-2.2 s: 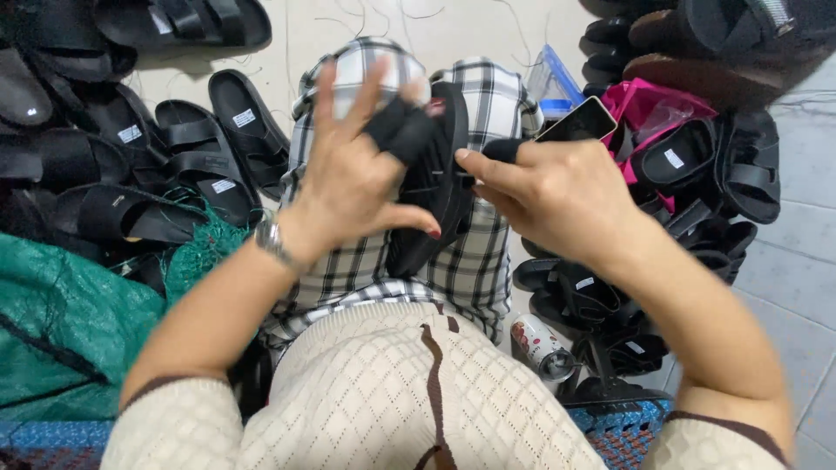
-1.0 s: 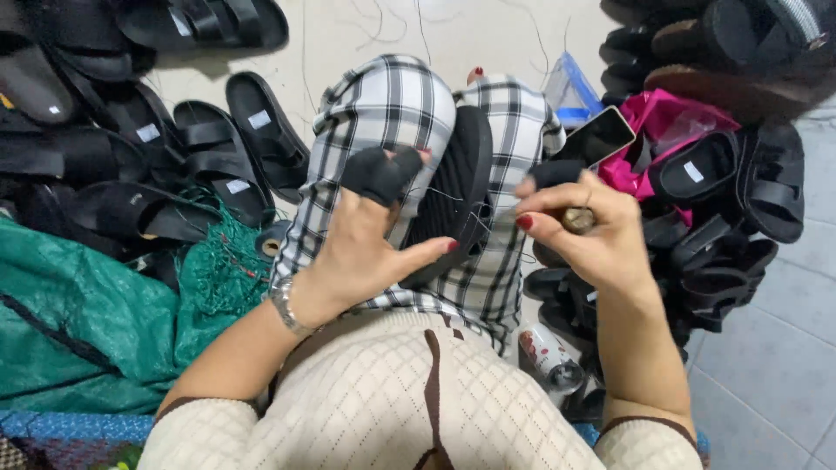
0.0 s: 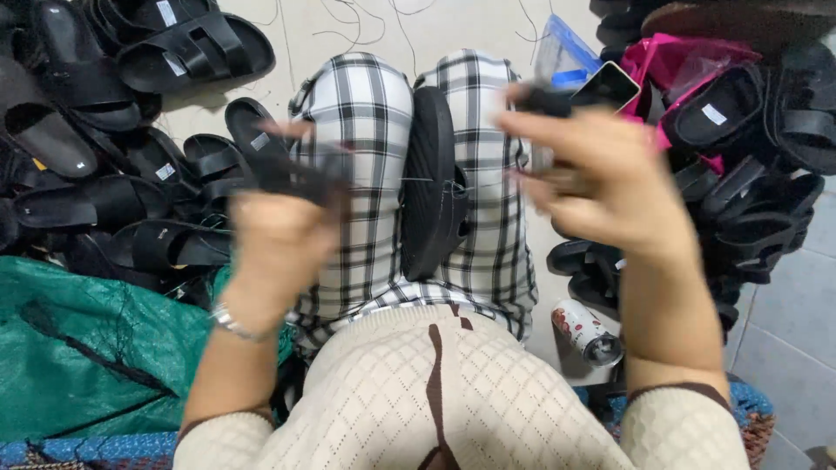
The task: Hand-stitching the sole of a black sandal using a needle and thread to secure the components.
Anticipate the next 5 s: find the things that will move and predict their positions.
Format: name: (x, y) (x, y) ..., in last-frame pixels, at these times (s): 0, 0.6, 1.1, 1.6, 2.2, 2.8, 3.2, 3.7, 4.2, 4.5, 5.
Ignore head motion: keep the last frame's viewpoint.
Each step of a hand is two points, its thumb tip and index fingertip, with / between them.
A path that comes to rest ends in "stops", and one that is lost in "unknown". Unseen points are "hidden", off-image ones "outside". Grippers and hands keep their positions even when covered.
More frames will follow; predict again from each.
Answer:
wooden-handled stitching awl: (555, 163) (520, 163) (501, 152) (524, 205) (488, 200) (473, 188) (498, 212) (482, 199) (569, 223) (500, 224) (518, 202)
thin stitching thread: (438, 181) (448, 201) (449, 201) (429, 187) (459, 182) (426, 196) (403, 206) (431, 195) (422, 200) (428, 196) (430, 198)
left hand: (333, 201)/(332, 210) (422, 232)/(379, 255) (425, 260)/(391, 284) (155, 200)/(119, 218) (429, 241)/(424, 136) (419, 223)/(428, 123) (368, 258)/(366, 250) (417, 241)/(410, 221) (389, 240)/(348, 172) (423, 240)/(392, 179) (420, 237)/(397, 192)
right hand: (521, 186)/(507, 121) (480, 148)/(471, 162) (458, 134)/(455, 151) (507, 212)/(476, 174) (494, 222)/(445, 182) (458, 192)/(444, 165) (630, 124)/(619, 87) (465, 199)/(458, 183) (522, 230)/(531, 204) (462, 234)/(470, 216) (493, 189)/(472, 158)

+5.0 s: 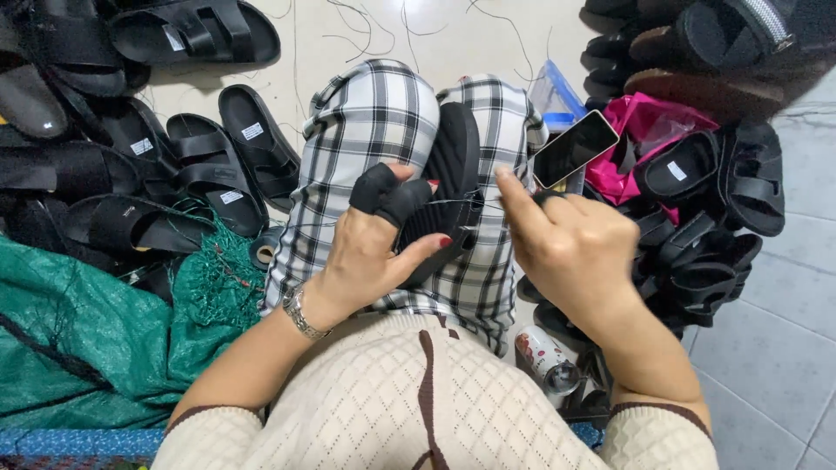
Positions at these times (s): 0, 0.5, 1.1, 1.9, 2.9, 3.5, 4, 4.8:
wooden-handled stitching awl: (542, 215) (788, 264) (552, 271) (520, 228) (512, 217) stops
small thread snips: hidden hidden hidden hidden (528, 181) (599, 166) (478, 203) (470, 199)
thin stitching thread: (457, 201) (461, 196) (474, 215) (447, 207) hidden (469, 208) (465, 215) (466, 215)
left hand: (440, 238)/(427, 190) (241, 153)/(204, 156) (438, 236)/(391, 243) (389, 293)/(358, 312) (322, 155)/(328, 135) (515, 270)/(507, 269) (520, 292)/(491, 314) (534, 295)/(499, 312)
right hand: (517, 200)/(505, 168) (691, 192)/(690, 190) (530, 260)/(506, 273) (486, 204)/(482, 220) (519, 186)/(535, 178) (590, 177)/(592, 175) (478, 212)/(475, 187) (478, 200)/(468, 189)

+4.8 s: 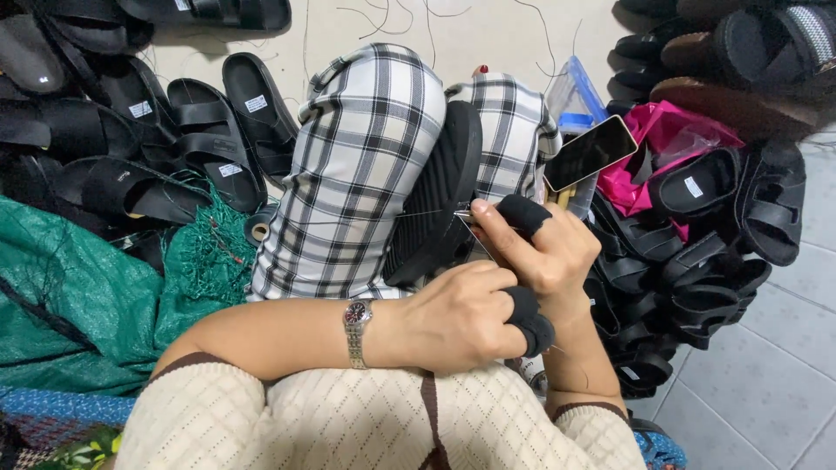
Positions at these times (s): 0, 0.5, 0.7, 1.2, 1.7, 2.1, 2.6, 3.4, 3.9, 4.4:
black sandal with white stitching: (438, 193) (438, 193) (438, 193) (438, 193) (438, 193) (438, 193) (430, 177) (354, 201) (410, 213) (447, 165)
wooden-handled stitching awl: (514, 227) (514, 227) (514, 227) (514, 227) (514, 227) (514, 227) (514, 227) (512, 210) (503, 235) (515, 282)
small thread snips: (475, 215) (541, 206) (507, 218) (481, 206) (522, 208) (537, 209) (548, 210) (551, 210) (551, 210) hidden
thin stitching thread: (470, 232) (423, 206) (425, 206) (435, 216) (445, 226) hidden hidden hidden hidden hidden
left hand: (536, 327)/(497, 340) (355, 190)/(349, 186) (385, 211)/(358, 215) (426, 230)/(442, 197) (419, 228)/(426, 205) (356, 220)/(342, 194) (430, 270)/(384, 259) (269, 206)/(298, 198) (264, 206)/(309, 193) (417, 235)/(399, 211)
right hand: (485, 218)/(475, 206) (528, 212)/(534, 177) (508, 219)/(510, 187) (501, 215)/(504, 222) (514, 207)/(519, 221) (495, 209)/(511, 216) (555, 207)/(557, 203) (510, 225)/(507, 216) (499, 240)/(502, 224) (477, 247)/(487, 211)

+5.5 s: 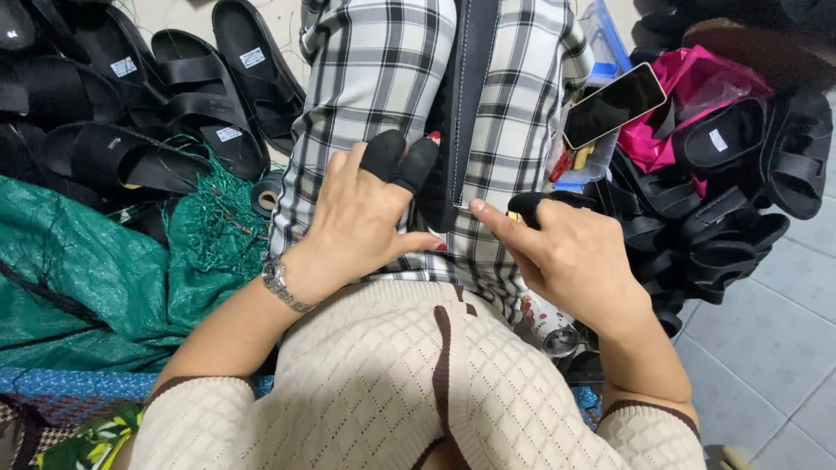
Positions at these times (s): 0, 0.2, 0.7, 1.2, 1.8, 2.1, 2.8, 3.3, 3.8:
wooden-handled stitching awl: (517, 219) (515, 219) (511, 217) (499, 209) (534, 221) (534, 221) (534, 221) (515, 213) (553, 240)
thin stitching thread: hidden hidden hidden hidden hidden (436, 266) (444, 246) (451, 220) (460, 213)
left hand: (429, 248)/(428, 154) (437, 242)/(433, 152) (459, 225)/(416, 188) (456, 217)/(410, 186) (382, 281)/(387, 274) (413, 285)/(422, 272) (414, 261)/(432, 237) (437, 227)/(437, 212) (426, 232)/(428, 220)
right hand: (509, 230)/(471, 206) (512, 236)/(471, 207) (513, 240)/(474, 203) (486, 211)/(462, 188) (468, 291)/(451, 250) (460, 274)/(444, 254) (473, 255)/(457, 230) (496, 215)/(485, 199) (549, 262)/(523, 220)

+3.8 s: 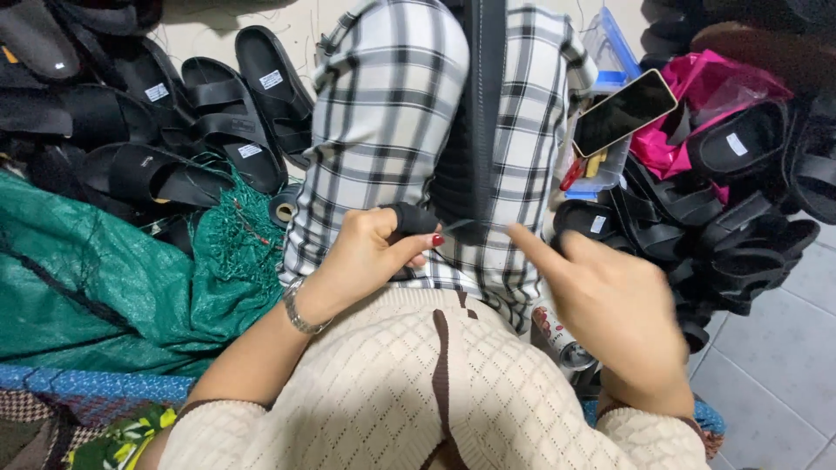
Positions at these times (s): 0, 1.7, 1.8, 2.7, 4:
wooden-handled stitching awl: (555, 251) hidden (571, 237) (524, 220) (511, 226)
thin stitching thread: (464, 225) (463, 220) (470, 224) (443, 218) (455, 214)
right hand: (552, 273)/(525, 231) (634, 218)/(640, 177) (560, 240)/(547, 201) (523, 235)/(478, 208) (500, 230)/(499, 224)

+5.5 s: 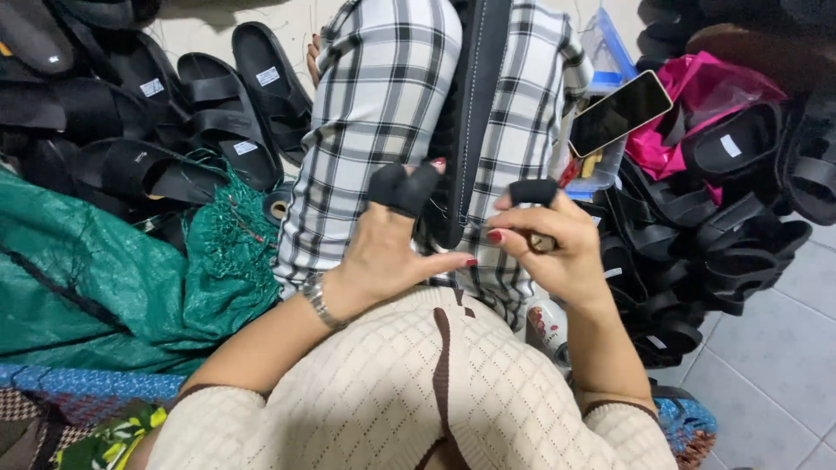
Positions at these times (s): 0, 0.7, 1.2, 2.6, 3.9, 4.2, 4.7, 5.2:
wooden-handled stitching awl: (541, 242) (512, 253) (710, 248) (515, 206) (506, 224) (514, 212) (514, 206) (505, 209)
thin stitching thread: (460, 222) (453, 219) (459, 208) (442, 223) (433, 209) (433, 209) (433, 209) hidden
left hand: (470, 255)/(440, 163) (444, 235)/(438, 179) (319, 178)/(309, 145) (379, 267)/(354, 295) (447, 236)/(448, 139) (444, 247)/(450, 133) (439, 246)/(449, 128) (463, 235)/(450, 137)
right hand: (491, 240)/(494, 224) (508, 234)/(487, 219) (682, 208)/(679, 176) (483, 191)/(479, 198) (502, 230)/(463, 204) (505, 221)/(471, 198) (506, 219)/(471, 193) (506, 226)/(470, 201)

